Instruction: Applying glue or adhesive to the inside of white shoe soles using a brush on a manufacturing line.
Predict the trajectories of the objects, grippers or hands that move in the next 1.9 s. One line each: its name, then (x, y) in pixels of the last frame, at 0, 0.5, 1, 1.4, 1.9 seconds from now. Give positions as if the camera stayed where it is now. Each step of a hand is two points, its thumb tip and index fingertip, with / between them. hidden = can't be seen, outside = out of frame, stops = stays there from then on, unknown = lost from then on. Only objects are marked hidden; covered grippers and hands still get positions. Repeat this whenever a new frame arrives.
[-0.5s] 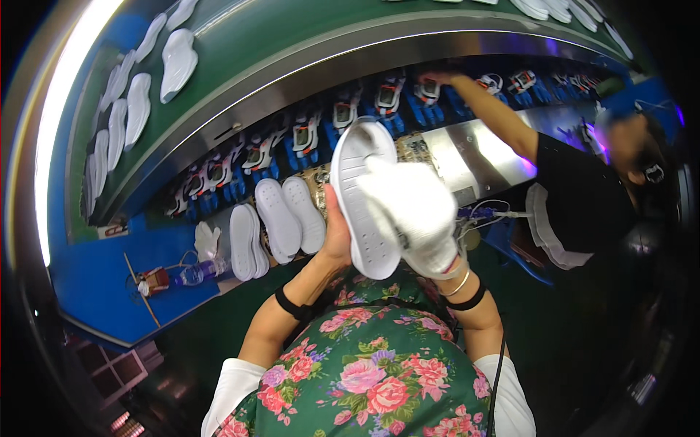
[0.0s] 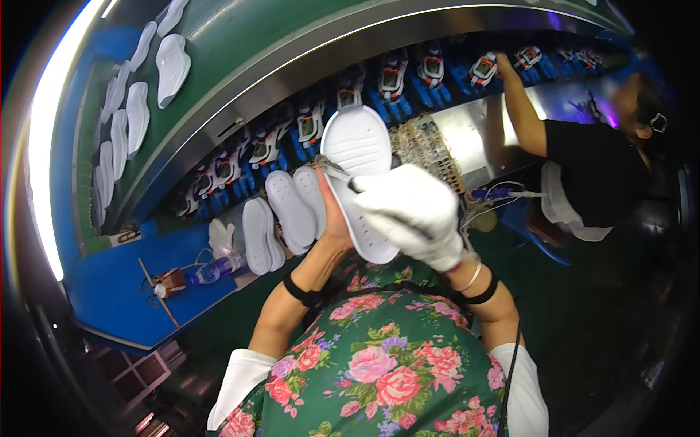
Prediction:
white shoe sole: (362, 182) (356, 178) (348, 166) (336, 166) (342, 162)
glue brush with dark handle: (361, 187) (380, 180) (370, 208) (366, 237) (376, 229)
left hand: (313, 170)/(368, 151) (299, 169)/(357, 143) (297, 160)/(375, 159) (284, 161)/(364, 158) (291, 144)/(366, 140)
right hand: (380, 203)/(372, 190) (391, 210)/(385, 195) (383, 236)/(377, 228) (383, 253)/(376, 246) (388, 257)/(381, 248)

